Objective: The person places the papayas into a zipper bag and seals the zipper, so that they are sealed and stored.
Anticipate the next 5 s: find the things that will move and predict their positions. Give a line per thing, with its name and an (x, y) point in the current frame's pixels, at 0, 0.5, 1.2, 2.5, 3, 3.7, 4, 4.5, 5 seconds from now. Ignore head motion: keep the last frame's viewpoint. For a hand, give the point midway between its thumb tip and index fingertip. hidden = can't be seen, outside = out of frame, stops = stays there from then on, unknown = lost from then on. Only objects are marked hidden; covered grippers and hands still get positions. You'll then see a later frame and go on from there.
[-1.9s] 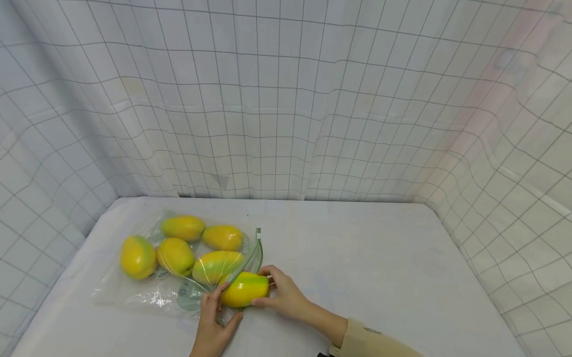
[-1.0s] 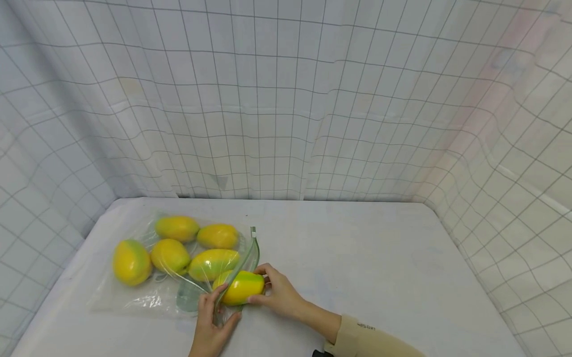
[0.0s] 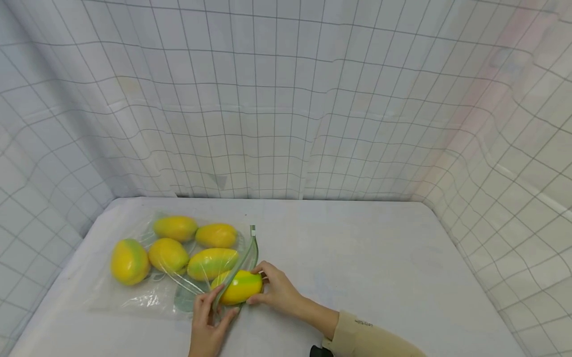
yellow-green papaya: (237, 287) (234, 286) (227, 286) (213, 288) (204, 290) (197, 291) stops
right hand: (239, 286) (241, 281) (235, 282) (228, 282) (220, 285) (216, 286) (229, 274) (247, 234) (245, 229)

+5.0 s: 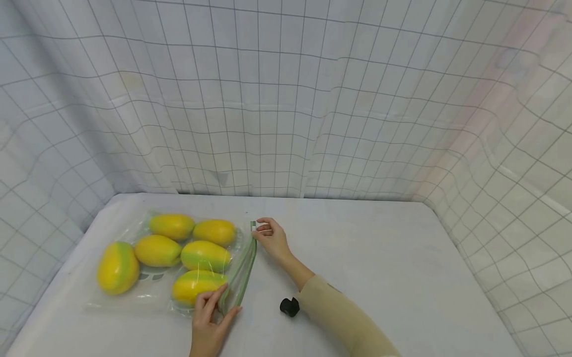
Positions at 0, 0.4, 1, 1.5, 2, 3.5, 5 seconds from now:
left hand: (223, 297) (225, 298) (226, 298) (221, 267) (219, 221) (243, 222) (241, 216)
right hand: (246, 227) (245, 228) (245, 227) (246, 227) (246, 227) (246, 226) (241, 251)

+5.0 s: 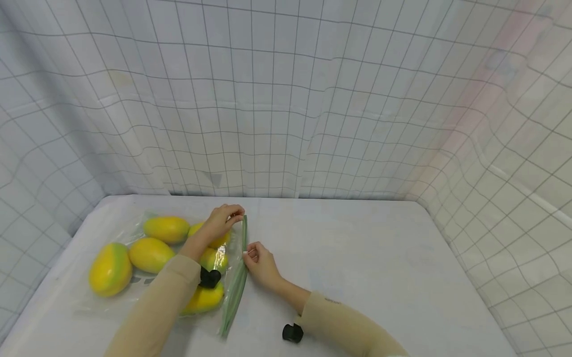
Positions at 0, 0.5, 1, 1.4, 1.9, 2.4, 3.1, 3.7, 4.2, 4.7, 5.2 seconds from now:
yellow-green papaya: (152, 255) (152, 255) (152, 255) (152, 255) (152, 255) (152, 255) (152, 255) (152, 255) (152, 255) (152, 255) (159, 265)
yellow-green papaya: (212, 261) (212, 261) (212, 261) (212, 261) (212, 261) (212, 261) (212, 261) (212, 261) (212, 261) (212, 261) (209, 273)
left hand: (235, 218) (234, 218) (236, 218) (236, 218) (236, 217) (236, 217) (236, 217) (222, 209) (124, 220) (100, 240) (111, 246)
right hand: (236, 253) (231, 278) (229, 298) (229, 314) (227, 333) (227, 331) (237, 252) stops

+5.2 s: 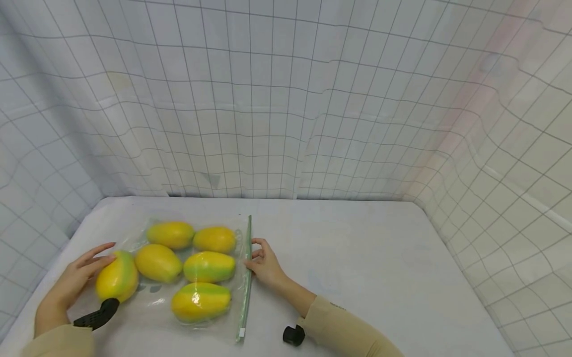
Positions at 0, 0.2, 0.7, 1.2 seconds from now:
clear zipper bag with green seal: (172, 276) (181, 274) (219, 273) (254, 270)
yellow-green papaya: (202, 301) (212, 300) (250, 296) (285, 292)
yellow-green papaya: (117, 277) (127, 279) (165, 282) (202, 283)
yellow-green papaya: (159, 263) (168, 263) (201, 263) (235, 262)
yellow-green papaya: (171, 235) (178, 234) (205, 235) (234, 235)
yellow-green papaya: (214, 240) (221, 238) (249, 237) (276, 235)
yellow-green papaya: (209, 268) (218, 266) (250, 263) (282, 260)
left hand: (110, 247) (118, 249) (150, 252) (185, 252)
right hand: (238, 252) (246, 249) (275, 245) (303, 242)

